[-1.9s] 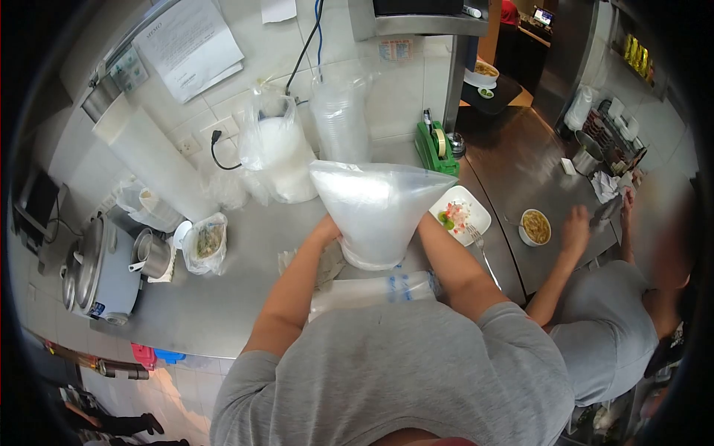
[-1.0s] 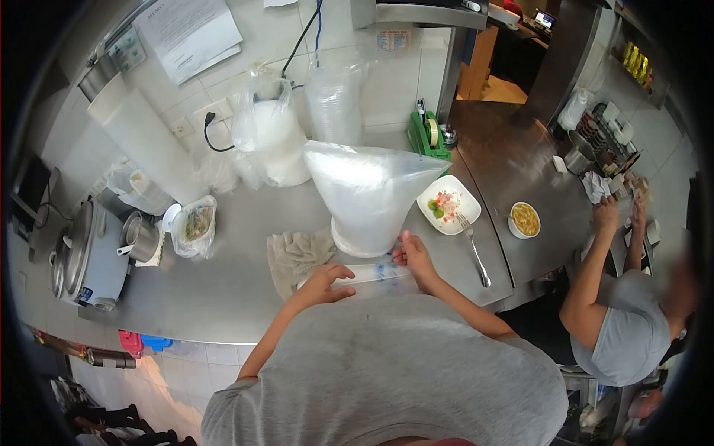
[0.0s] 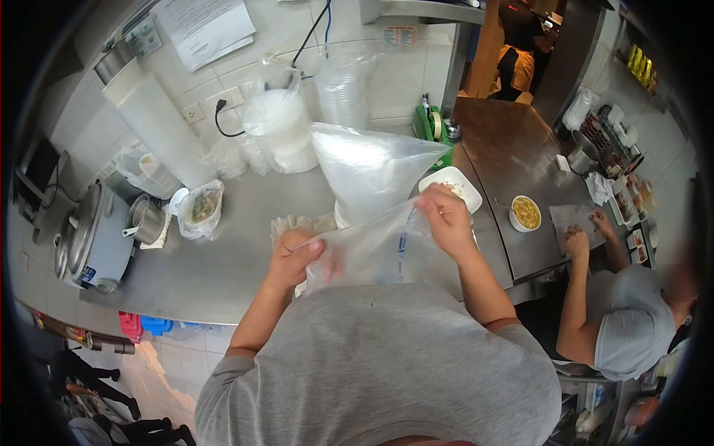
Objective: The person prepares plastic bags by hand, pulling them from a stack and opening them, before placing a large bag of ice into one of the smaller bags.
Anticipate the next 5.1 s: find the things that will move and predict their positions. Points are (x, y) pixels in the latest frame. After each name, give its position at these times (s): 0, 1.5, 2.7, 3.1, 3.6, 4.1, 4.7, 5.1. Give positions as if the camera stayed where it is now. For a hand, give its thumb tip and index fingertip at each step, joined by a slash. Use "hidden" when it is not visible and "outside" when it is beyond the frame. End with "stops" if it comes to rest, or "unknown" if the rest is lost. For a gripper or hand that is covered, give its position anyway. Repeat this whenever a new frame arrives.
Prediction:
clear plastic bag: (377, 250) (362, 178) (369, 172) stops
left hand: (322, 241)/(329, 260) (338, 195)/(337, 188) (340, 213)/(342, 219) (405, 285)/(403, 293) unknown
right hand: (419, 201)/(418, 202) (395, 197)/(393, 194) (407, 414)/(409, 418) outside outside outside (439, 416)/(438, 418) (385, 333)/(386, 329)

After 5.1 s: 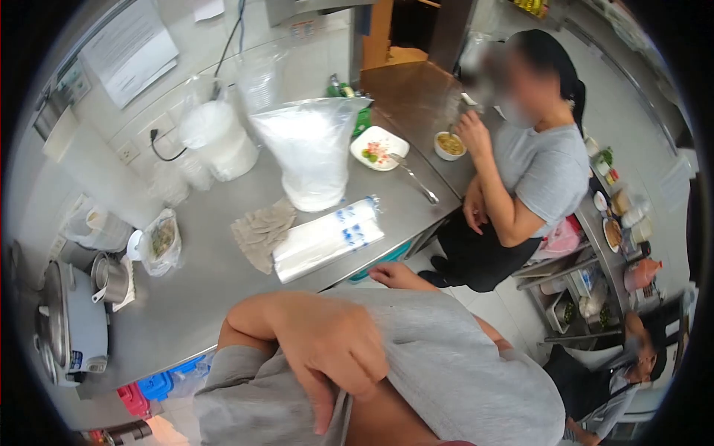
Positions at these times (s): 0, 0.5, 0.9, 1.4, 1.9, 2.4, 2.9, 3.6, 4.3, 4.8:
grey-beige cleaning cloth: (261, 232) (254, 230) (248, 229) (234, 230) stops
clear plastic bag: (327, 239) (327, 239) (327, 239) (320, 239) (317, 235) (315, 232) (308, 218) (318, 206) (303, 199) (299, 136)
left hand: (314, 426)/(366, 395) (259, 239)/(257, 232) (236, 240)/(229, 237) (282, 240)/(276, 236) (282, 224)/(281, 222) (282, 225)/(282, 220) (268, 199)/(272, 195) (280, 198)/(281, 205) (257, 187)/(261, 195) (275, 148)/(279, 146)
right hand: (372, 276)/(371, 275) (270, 230)/(269, 221) (302, 231)/(299, 220) (341, 221)/(344, 209) (343, 203)/(344, 195) (342, 212)/(346, 203) (336, 183)/(340, 175) (333, 171)/(342, 170) (341, 160)/(340, 174) (342, 109)/(327, 111)

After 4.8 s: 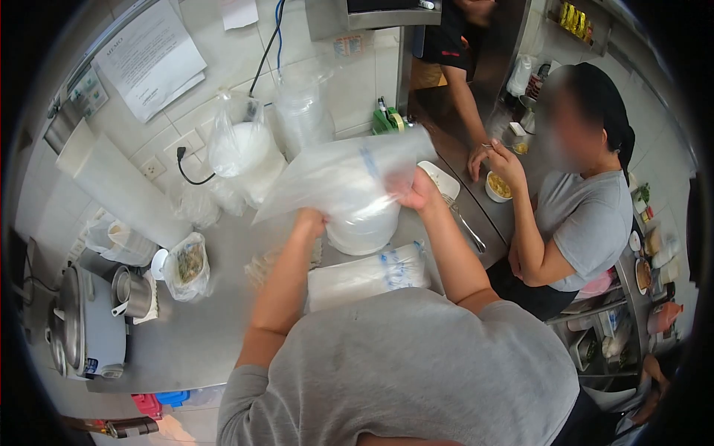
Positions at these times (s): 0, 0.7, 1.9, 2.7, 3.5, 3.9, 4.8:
clear plastic bag: (348, 178) (364, 192) (354, 185) stops
clear plastic bag: (366, 277) (366, 277) (366, 277) (362, 283) (357, 283) (345, 268) (356, 280)
left hand: (319, 185)/(323, 183) (328, 225)/(333, 231) (324, 202)/(323, 199) (295, 272)/(280, 264) (337, 264)/(334, 274) (335, 268)/(315, 248) (351, 262)/(349, 256)
right hand: (398, 150)/(382, 151) (396, 216)/(388, 211) (355, 171)/(352, 177) (383, 265)/(386, 254) (385, 277)/(378, 247) (368, 250)/(373, 254) (364, 256)/(371, 257)

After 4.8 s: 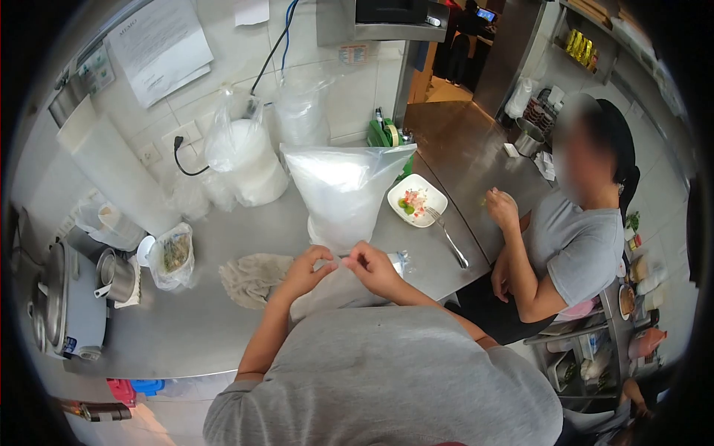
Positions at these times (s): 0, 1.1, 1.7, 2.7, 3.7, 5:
clear plastic bag: (337, 285) (321, 296) (334, 279) (347, 264) (348, 283) (350, 198)
left hand: (334, 267)/(332, 260) (313, 280)/(309, 275) (310, 267)/(311, 266) (312, 238)/(310, 240) (346, 276)/(336, 275) (301, 157)/(295, 157)
right hand: (346, 262)/(354, 263) (327, 292)/(335, 290) (340, 252)/(339, 258) (391, 224)/(395, 224) (351, 256)/(346, 255) (397, 151)/(380, 134)

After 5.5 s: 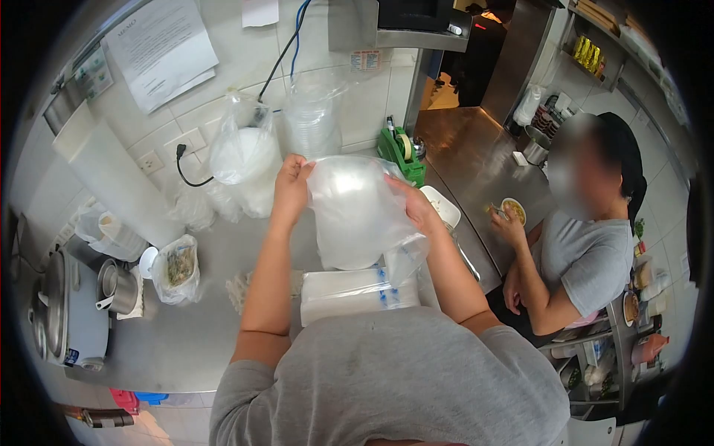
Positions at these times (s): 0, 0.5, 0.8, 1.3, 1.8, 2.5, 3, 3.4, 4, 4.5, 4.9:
grey-beige cleaning cloth: (238, 290) (238, 290) (238, 290) (238, 290) (238, 290) (238, 290) (246, 301) (276, 325) (270, 338) (295, 324) (271, 335)
clear plastic bag: (363, 206) (352, 189) (355, 191) (361, 207) (368, 214) (362, 208) (363, 221) stops
left hand: (309, 164)/(309, 162) (327, 206)/(328, 200) (329, 204)/(333, 200) (321, 211)/(327, 215) (326, 234)/(325, 234) (327, 219)/(332, 221) (282, 263)/(277, 262) (280, 291)/(276, 290) (263, 274)/(265, 270) (250, 263)/(252, 267) (262, 287)/(259, 286)
right hand: (387, 177)/(375, 175) (389, 180)/(378, 179) (381, 178)/(383, 167) (382, 210)/(374, 214) (388, 229)/(383, 232) (367, 191)/(361, 191) (436, 211)/(429, 209) (306, 290)/(302, 278) (352, 294)/(350, 282) (335, 294)/(339, 289) (358, 290)/(357, 281)

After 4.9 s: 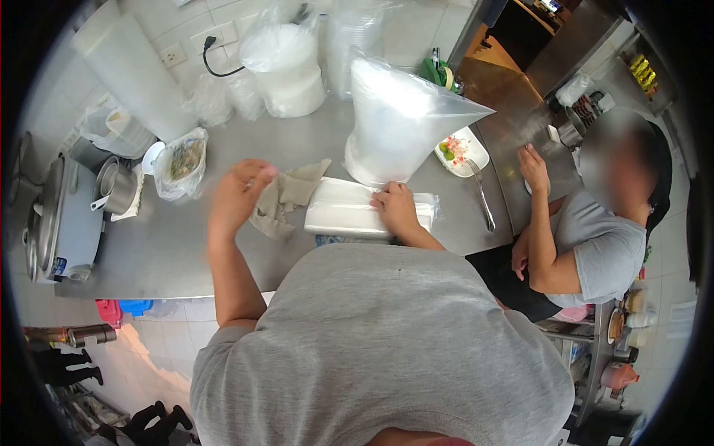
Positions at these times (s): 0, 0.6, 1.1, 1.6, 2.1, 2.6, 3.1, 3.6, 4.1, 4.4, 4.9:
grey-beige cleaning cloth: (284, 198) (257, 191) stops
clear plastic bag: (363, 207) (371, 214) (389, 199) (400, 205) (433, 190) (406, 133) (404, 113) (408, 116) (411, 115) (415, 105) (415, 105)
left hand: (275, 172)/(271, 173) (355, 197)/(356, 188) (338, 167)/(337, 162) (349, 177)/(349, 179) (363, 191)/(362, 183) (364, 59)/(364, 68) (378, 114)/(377, 114) (358, 132)/(353, 137) (361, 151)/(357, 136) (354, 147)/(343, 133) (403, 175)/(396, 146)
right hand: (373, 204)/(374, 195) (398, 210)/(403, 198) (439, 195)/(444, 186) (458, 171)/(463, 181) (527, 149)/(504, 154) (488, 106)/(444, 83) (449, 115)/(435, 113) (423, 138)/(415, 136) (419, 165)/(425, 148) (418, 178)/(426, 167) (394, 191)/(394, 187)

